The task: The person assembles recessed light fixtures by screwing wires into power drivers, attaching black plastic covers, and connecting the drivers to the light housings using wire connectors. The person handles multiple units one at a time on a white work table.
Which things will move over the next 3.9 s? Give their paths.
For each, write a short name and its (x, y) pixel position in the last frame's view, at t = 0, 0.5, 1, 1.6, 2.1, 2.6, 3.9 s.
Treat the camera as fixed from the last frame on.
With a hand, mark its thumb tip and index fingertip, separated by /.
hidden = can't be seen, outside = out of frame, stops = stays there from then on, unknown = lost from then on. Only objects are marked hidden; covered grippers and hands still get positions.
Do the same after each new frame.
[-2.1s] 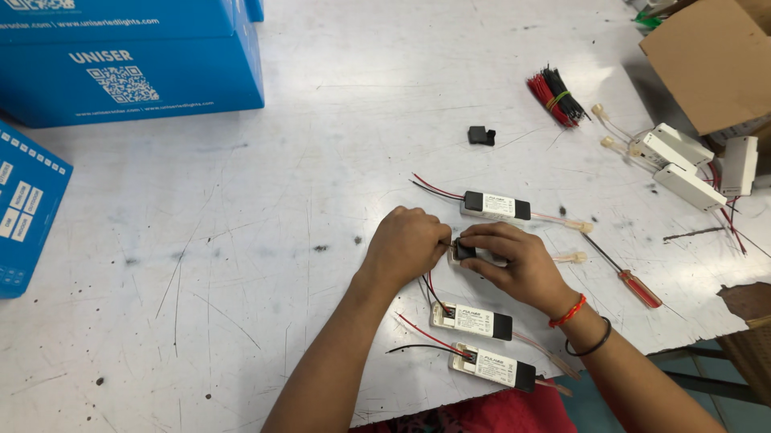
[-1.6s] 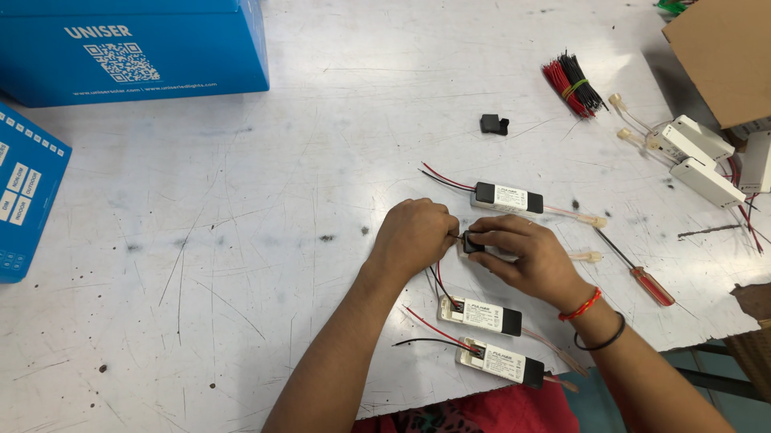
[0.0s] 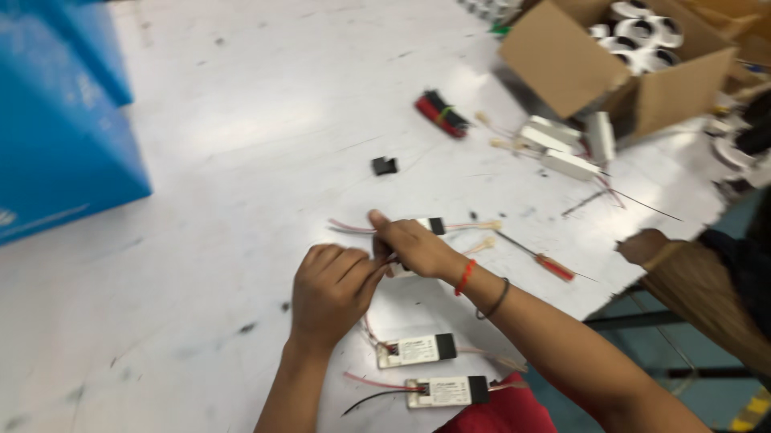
white LED driver with black ends: (407, 266) (402, 255) (398, 244) stops
white LED driver with black ends: (416, 350) (416, 350) (416, 350) (416, 350) (449, 319) (448, 319) (437, 307)
black plastic driver cover: (393, 264) (384, 256) (374, 248) stops
black plastic driver cover: (392, 165) (392, 165) (396, 162) (486, 269) (478, 282) (464, 280) (420, 308)
left hand: (384, 270)/(376, 267) (366, 266)/(356, 266) (356, 243)/(348, 242) (373, 277)/(367, 270) (411, 331)/(402, 317) (416, 335)/(410, 321) (399, 309)/(398, 306)
right hand: (373, 221)/(384, 268) (354, 232)/(366, 232) (387, 174)/(390, 151) (487, 273)/(490, 259) (490, 297)/(488, 276) (478, 288)/(461, 272) (437, 325)/(427, 306)

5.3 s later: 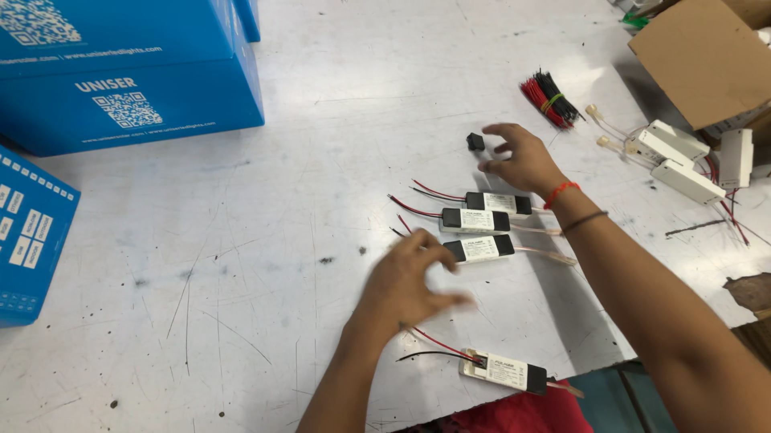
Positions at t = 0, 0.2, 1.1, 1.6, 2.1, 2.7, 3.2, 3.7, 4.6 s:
white LED driver with black ends: (505, 372) (507, 372) (512, 340) (512, 341) (521, 340) (515, 341) (499, 329) (482, 316) (462, 343)
black plastic driver cover: (475, 142) (470, 146) (489, 323) (487, 325) (493, 333) (492, 334) hidden hidden (460, 339)
left hand: (458, 309)/(444, 276) (464, 388)/(464, 343) (465, 321)/(463, 316) (467, 323)/(463, 317) (463, 332)/(461, 328) (458, 335)/(456, 330) (455, 310)/(450, 300) (477, 356)/(470, 335) (473, 357)/(472, 328)
right hand: (472, 158)/(476, 127) (466, 157)/(465, 133) (492, 344)/(491, 318) (488, 343)/(489, 318) (503, 353)/(496, 319) (624, 268)/(571, 302) (475, 285)/(470, 291) (548, 262)/(500, 288) (468, 274)/(468, 327)

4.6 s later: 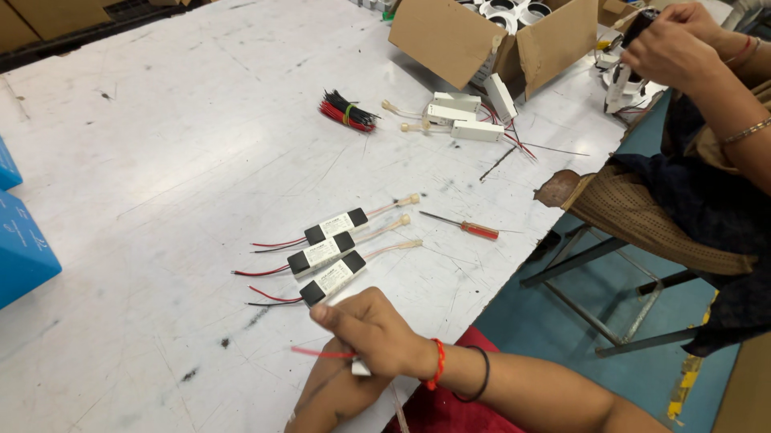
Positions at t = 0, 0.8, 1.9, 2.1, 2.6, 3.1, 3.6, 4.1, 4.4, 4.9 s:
white LED driver with black ends: (336, 225) (339, 222) (420, 138) stops
white LED driver with black ends: (320, 251) (326, 248) (409, 149) stops
white LED driver with black ends: (333, 278) (332, 270) (405, 162) stops
white LED driver with black ends: (361, 361) (340, 287) (417, 176) stops
black plastic driver cover: (299, 261) (302, 256) (390, 146) stops
black plastic driver cover: (312, 293) (311, 281) (386, 158) stops
black plastic driver cover: (359, 357) (323, 297) (396, 172) stops
black recessed light housing with white rim: hidden hidden hidden hidden hidden hidden (386, 243) (339, 306) stops
left hand: (389, 362)/(380, 335) (310, 315)/(243, 275) (287, 245)/(254, 237) (310, 239)/(272, 229) (328, 226)/(296, 211) (333, 219)/(303, 204) (395, 294)/(374, 270) (366, 349)/(362, 335) (346, 363)/(364, 353) (348, 366)/(363, 353)
right hand: (324, 302)/(351, 347) (326, 321)/(306, 262) (421, 163)/(418, 119) (477, 52)/(483, 40) (491, 31)/(508, 22) unknown

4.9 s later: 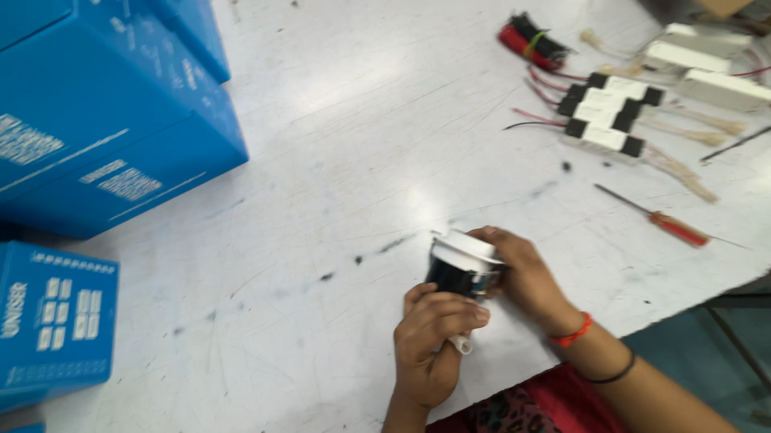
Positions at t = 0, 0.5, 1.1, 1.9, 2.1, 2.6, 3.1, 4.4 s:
white LED driver with black ends: (604, 138) (604, 138) (569, 144) (521, 164) (512, 162) (528, 164) (546, 173) (573, 182)
black plastic driver cover: (576, 129) (576, 129) (548, 126) (530, 142) (519, 139) (539, 142) (547, 149) (575, 158)
black recessed light housing with white rim: (461, 267) (378, 258) (385, 218) (386, 216) (384, 215) (405, 217) stops
left hand: (458, 327)/(479, 322) (445, 298)/(441, 274) (473, 239)/(477, 217) (466, 230)/(468, 209) (462, 229)/(469, 216) (493, 248)/(504, 241) (497, 248)/(509, 237) (503, 257)/(511, 251)
right hand: (492, 233)/(462, 241) (465, 236)/(453, 212) (653, 192)/(667, 179) (487, 260)/(476, 242) (516, 240)/(502, 224) (537, 251)/(525, 235) (537, 255)/(537, 237) (536, 256)/(541, 240)

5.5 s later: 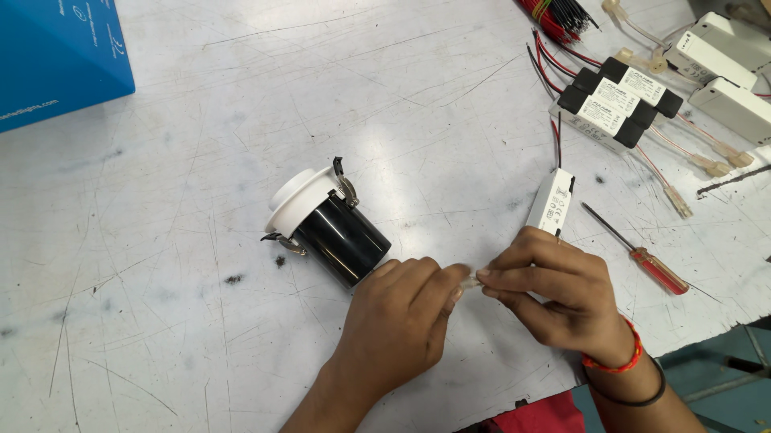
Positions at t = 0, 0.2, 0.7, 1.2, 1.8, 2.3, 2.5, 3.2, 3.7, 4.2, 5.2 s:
white LED driver with black ends: (551, 208) (548, 210) (546, 211) (545, 212) (553, 229) (550, 249) (553, 247) (555, 280) (534, 322) (541, 319) (515, 341)
black plastic driver cover: (572, 184) (569, 189) (567, 193) (569, 191) (568, 202) (567, 230) (564, 220) (570, 254) (558, 301) (556, 297) (525, 326)
black recessed light housing with white rim: (330, 227) (339, 229) (349, 232) (338, 237) (351, 244) (360, 244) (358, 250) (345, 261) (342, 253) (342, 255) (330, 262)
left hand: (457, 289)/(463, 273) (463, 296)/(462, 274) (468, 299)/(462, 291) (460, 285)/(456, 269) (477, 304)/(479, 298) (475, 312)/(488, 305) (478, 315)/(484, 309) (453, 325)/(447, 311) (418, 336)/(439, 320) (433, 346)/(443, 341) (412, 345)/(425, 342)
right hand: (485, 294)/(489, 284) (496, 298)/(494, 287) (497, 294)/(491, 286) (488, 288)/(477, 267) (508, 305)/(498, 289) (509, 302)/(499, 306) (511, 309)/(503, 303) (501, 347)/(492, 323) (470, 372)/(468, 355) (462, 365)/(466, 350) (449, 340)/(444, 355)

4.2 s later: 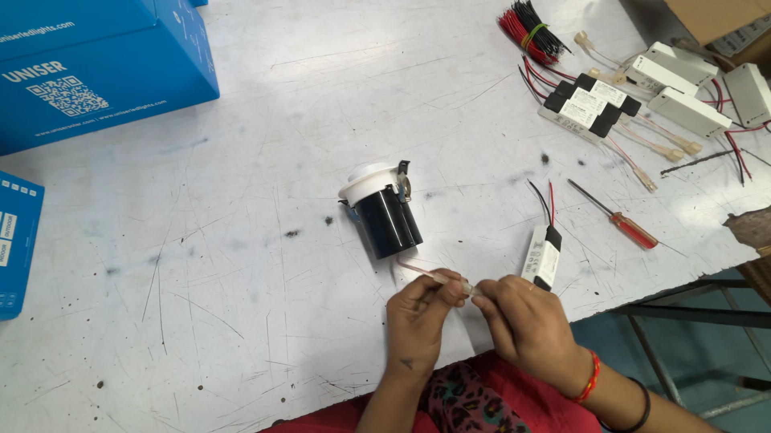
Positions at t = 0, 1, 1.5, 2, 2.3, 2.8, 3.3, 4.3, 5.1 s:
white LED driver with black ends: (542, 257) (523, 283) (524, 278) (512, 297) (494, 298) (481, 293) (502, 271) (480, 288) (515, 270)
black plastic driver cover: (553, 238) (530, 269) (537, 262) (526, 282) (508, 282) (494, 276) (510, 249) (496, 265) (523, 245)
black recessed light housing with white rim: (382, 212) (373, 215) (371, 223) (374, 225) (362, 222) (364, 221) (363, 222) (337, 235) (396, 226)
left hand: (456, 283)/(463, 283) (440, 279)/(449, 281) (420, 275)/(433, 269) (416, 291)/(442, 289) (396, 292)/(426, 298) (395, 288)/(426, 291) (369, 256)/(390, 252) (312, 278)/(333, 309) (414, 317)/(411, 291)
right hand: (480, 301)/(482, 289) (468, 285)/(463, 302) (458, 301)/(454, 290) (447, 314)/(442, 313) (427, 314)/(421, 318) (426, 308)/(422, 313) (441, 320)/(439, 298) (403, 323)/(413, 326) (464, 322)/(462, 308)

